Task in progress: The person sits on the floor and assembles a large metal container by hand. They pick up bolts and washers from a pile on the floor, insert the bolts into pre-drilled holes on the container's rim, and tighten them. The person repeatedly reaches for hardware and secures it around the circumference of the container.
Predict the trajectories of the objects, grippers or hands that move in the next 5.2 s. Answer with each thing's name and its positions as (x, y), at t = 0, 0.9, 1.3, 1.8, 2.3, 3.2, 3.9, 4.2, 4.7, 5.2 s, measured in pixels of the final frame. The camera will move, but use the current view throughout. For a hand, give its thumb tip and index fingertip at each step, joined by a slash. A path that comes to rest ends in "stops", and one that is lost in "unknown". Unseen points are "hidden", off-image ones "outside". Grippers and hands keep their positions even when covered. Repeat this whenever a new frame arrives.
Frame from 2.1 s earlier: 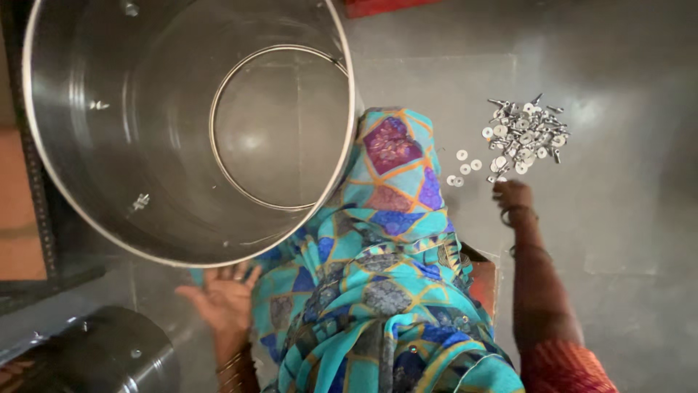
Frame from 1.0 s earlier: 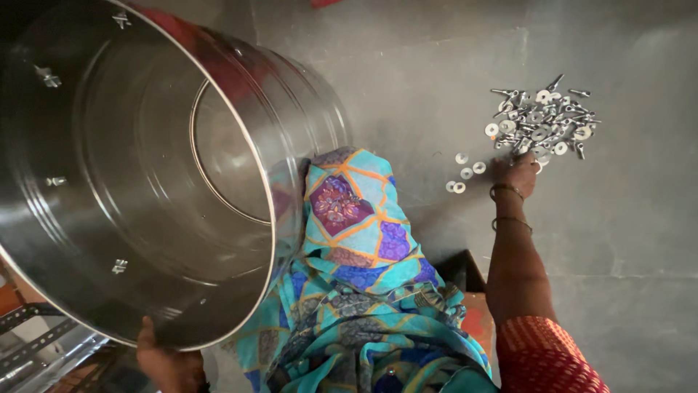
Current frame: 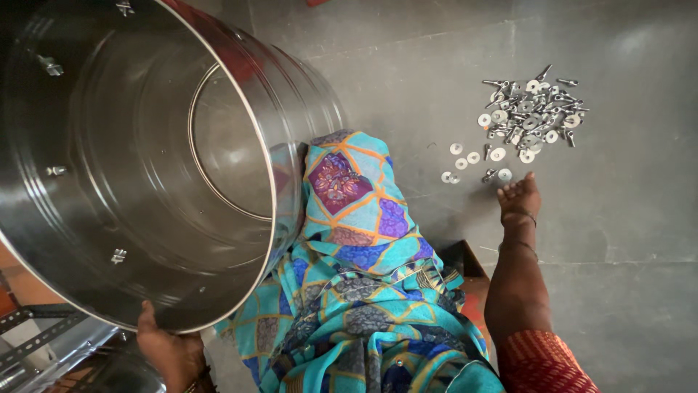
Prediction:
large steel drum: (158, 156) (168, 155) (163, 153) (168, 150) (180, 147) (196, 188) stops
metal bolt: hidden hidden hidden hidden hidden (259, 307) (255, 301) (263, 301) (271, 310) (280, 289)
white washer: (505, 175) (505, 175) (513, 187) (541, 184) (446, 234) (226, 351) (227, 340) (230, 339) (243, 354) (258, 330)
grey metal washer: hidden hidden hidden hidden hidden hidden (249, 319) (234, 326) (234, 325) (242, 316)
left hand: (145, 303)/(161, 286) (147, 300)/(159, 286) (143, 301)/(155, 292) (157, 288)/(172, 274) (163, 287)/(184, 252) (245, 306)/(263, 297) (225, 318)/(237, 294) (211, 329)/(222, 301) (224, 325)/(217, 303) (228, 317)/(233, 293)
right hand: (534, 169)/(522, 182) (522, 184)/(513, 192) (503, 187)/(523, 186) (525, 170)/(534, 179) (564, 142)/(571, 141) (251, 300)/(254, 302) (250, 293)/(252, 295) (267, 311)/(265, 302) (272, 319)/(280, 313) (281, 294)/(286, 294)

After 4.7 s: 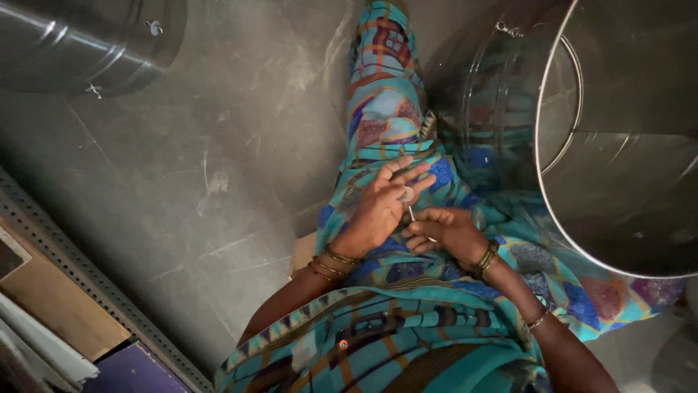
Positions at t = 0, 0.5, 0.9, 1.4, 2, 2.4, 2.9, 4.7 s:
metal bolt: (411, 214) (426, 208) (466, 179) (479, 165) (478, 164) (463, 153) (444, 140) (442, 140)
white washer: (432, 239) (437, 230) (449, 214) (463, 193) (465, 211) (491, 248) hidden hidden
grey metal washer: (406, 194) (428, 202) (464, 180) (476, 166) hidden hidden hidden hidden
left hand: (404, 184)/(411, 160) (426, 189)/(441, 177) (471, 166)/(471, 162) (465, 166)/(467, 161) (475, 166)/(468, 168) (456, 158)/(455, 170) (445, 158)/(446, 146) (436, 153)/(437, 150)
right hand: (415, 224)/(406, 222) (426, 213)/(419, 215) (459, 190)/(454, 190) (477, 172)/(468, 171) (468, 213)/(457, 182) (498, 262)/(484, 233) (597, 326)/(591, 331) (627, 320)/(632, 321)

